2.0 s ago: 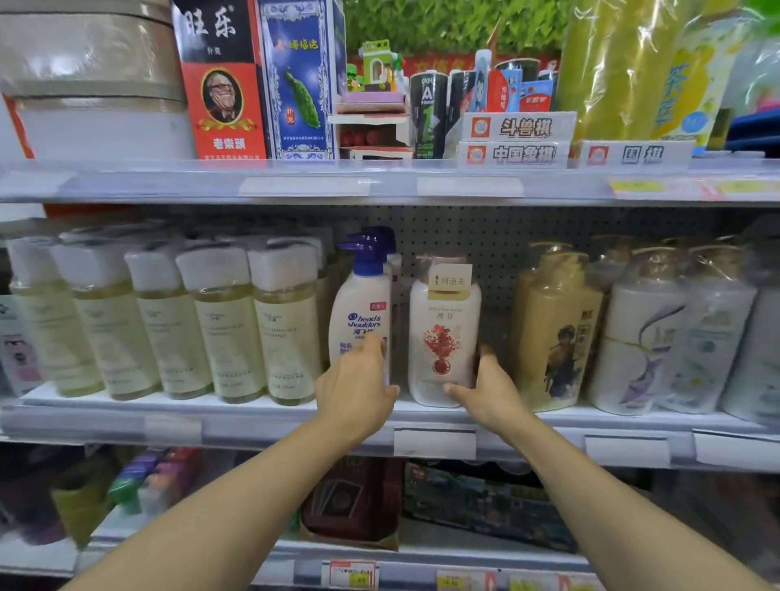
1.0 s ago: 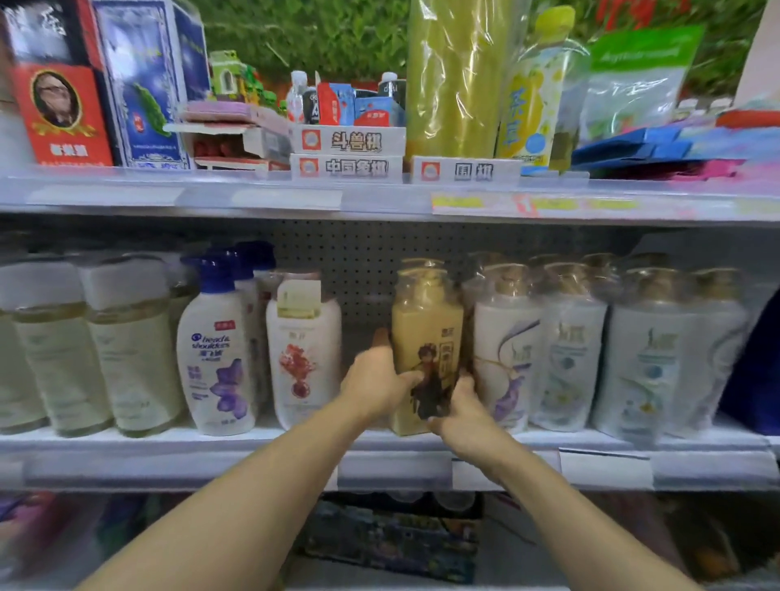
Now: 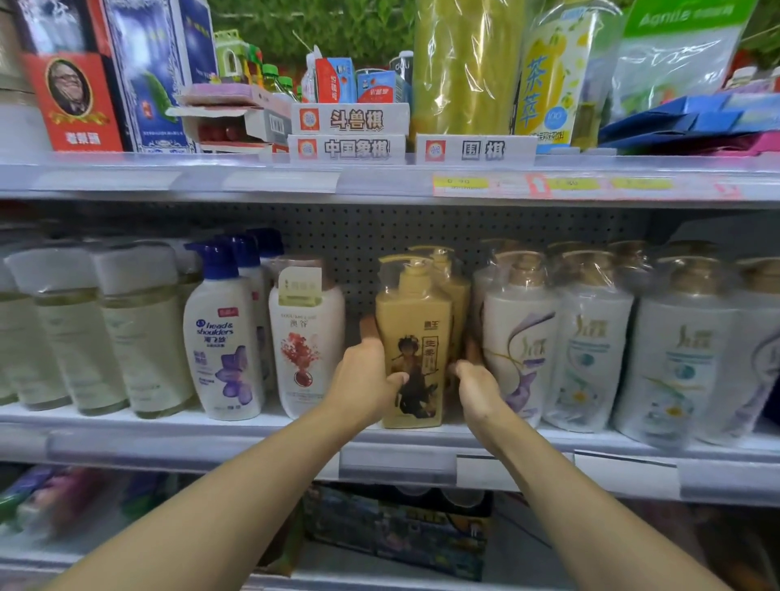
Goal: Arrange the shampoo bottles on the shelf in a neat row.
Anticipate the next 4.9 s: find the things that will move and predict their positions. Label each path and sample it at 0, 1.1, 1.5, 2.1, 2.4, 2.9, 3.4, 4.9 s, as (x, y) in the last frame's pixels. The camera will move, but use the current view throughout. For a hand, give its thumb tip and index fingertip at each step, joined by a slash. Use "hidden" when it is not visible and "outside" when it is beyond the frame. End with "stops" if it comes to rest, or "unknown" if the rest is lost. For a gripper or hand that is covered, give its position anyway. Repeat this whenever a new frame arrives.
golden pump shampoo bottle with cartoon figure: (413, 349) (399, 348) (396, 347) stops
golden pump shampoo bottle: (453, 319) (437, 316) (433, 316) (430, 318) (425, 318) (425, 318) (424, 310) (424, 310)
white Slek bottle with teal daisy label: (674, 359) (674, 359) (674, 359) (674, 359) (674, 359) (674, 359) (674, 359) (640, 359)
left hand: (407, 368)/(386, 352) (379, 380)/(359, 351) (380, 373)/(361, 350) (380, 369)/(357, 344) (389, 377)/(361, 354) (388, 391)/(363, 357) (391, 392)/(365, 357) (542, 365)/(480, 343)
right hand: (452, 361)/(444, 343) (431, 362)/(441, 347) (430, 369)/(433, 344) (428, 361)/(435, 328) (431, 356)/(438, 331) (424, 379)/(433, 337) (448, 393)/(468, 365) (671, 377)/(724, 345)

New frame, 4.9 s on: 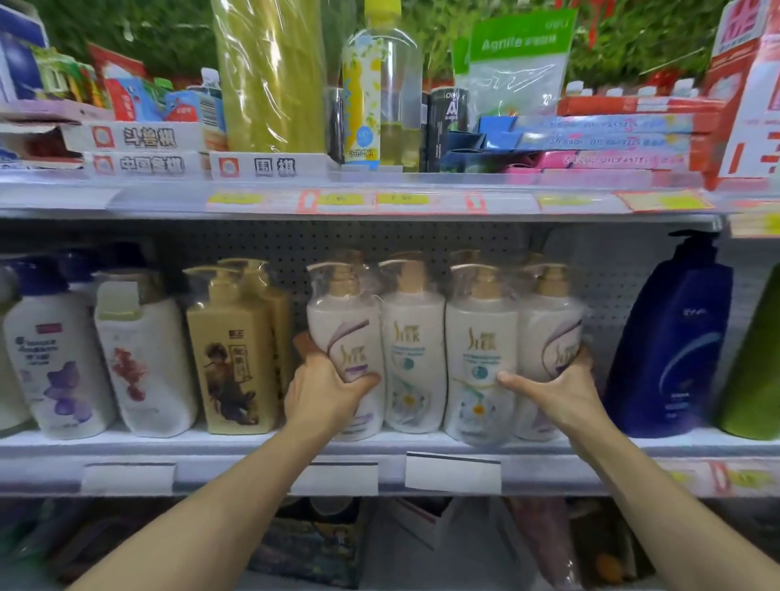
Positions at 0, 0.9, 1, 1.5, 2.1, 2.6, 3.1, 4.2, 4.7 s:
white Slek bottle with purple swirl: (345, 356) (324, 357) stops
white Slek bottle with teal daisy label: (480, 362) (456, 359) (455, 362) (454, 359) stops
white Slek bottle with purple swirl: (548, 356) (526, 355) (526, 356) (523, 355) (522, 352) (520, 354) stops
left hand: (379, 372)/(325, 352) (352, 376)/(298, 350) (350, 377)/(297, 349) (348, 374)/(295, 349) (346, 375)/(296, 350) (341, 385)/(286, 348) (477, 366)/(429, 310) (496, 346)/(457, 301) (481, 340)/(429, 300)
right hand: (496, 378)/(558, 346) (473, 385)/(526, 353) (469, 385)/(527, 353) (470, 381)/(527, 351) (466, 395)/(534, 346) (490, 396)/(553, 349) (564, 341)/(583, 301) (524, 327)/(524, 310) (522, 332)/(530, 304)

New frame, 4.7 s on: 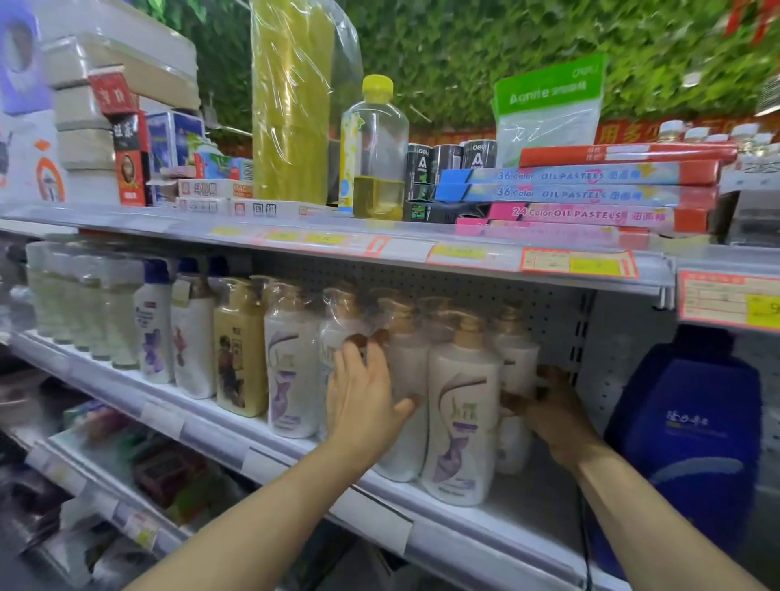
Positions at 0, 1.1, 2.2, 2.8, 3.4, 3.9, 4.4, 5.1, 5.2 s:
white pump bottle with gold cap: (514, 390) (507, 381) (500, 375) (498, 376) (510, 377) stops
left hand: (418, 385)/(374, 333) (325, 381)/(280, 336) (326, 375)/(269, 337) (327, 396)/(275, 339) (375, 444)/(327, 379) (377, 478)/(333, 411) (377, 488)/(338, 414) (634, 515)/(566, 448) (653, 499)/(592, 474)
right hand: (490, 393)/(518, 366) (485, 392)/(504, 367) (489, 392)/(501, 365) (495, 416)/(510, 377) (469, 457)/(509, 384) (440, 460)/(485, 442) (448, 484)/(502, 440) (706, 570)/(754, 518) (705, 578)/(724, 526)

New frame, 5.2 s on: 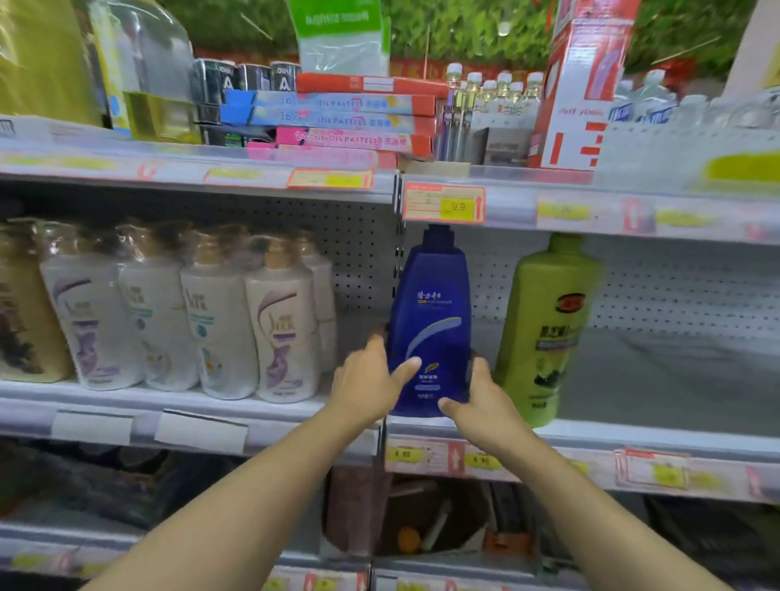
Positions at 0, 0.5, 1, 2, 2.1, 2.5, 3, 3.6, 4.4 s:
dark blue pump shampoo bottle: (430, 325) (387, 324) (365, 322) stops
large green shampoo bottle: (546, 331) (546, 331) (546, 331) (546, 331) (546, 331) (514, 335) (463, 328) (454, 327) (455, 326)
left hand: (417, 356)/(385, 352) (377, 345)/(346, 336) (352, 360)/(319, 341) (464, 398)/(435, 346) (485, 391)/(458, 341) (503, 353)/(469, 332) (452, 367)/(417, 343) (435, 362)/(405, 330) (415, 374)/(387, 345)
right hand: (443, 396)/(458, 362) (402, 400)/(415, 358) (383, 404)/(394, 364) (541, 385)/(586, 340) (537, 380)/(584, 345) (519, 394)/(541, 349) (468, 390)/(485, 364) (464, 397)/(482, 362) (470, 391)/(492, 358)

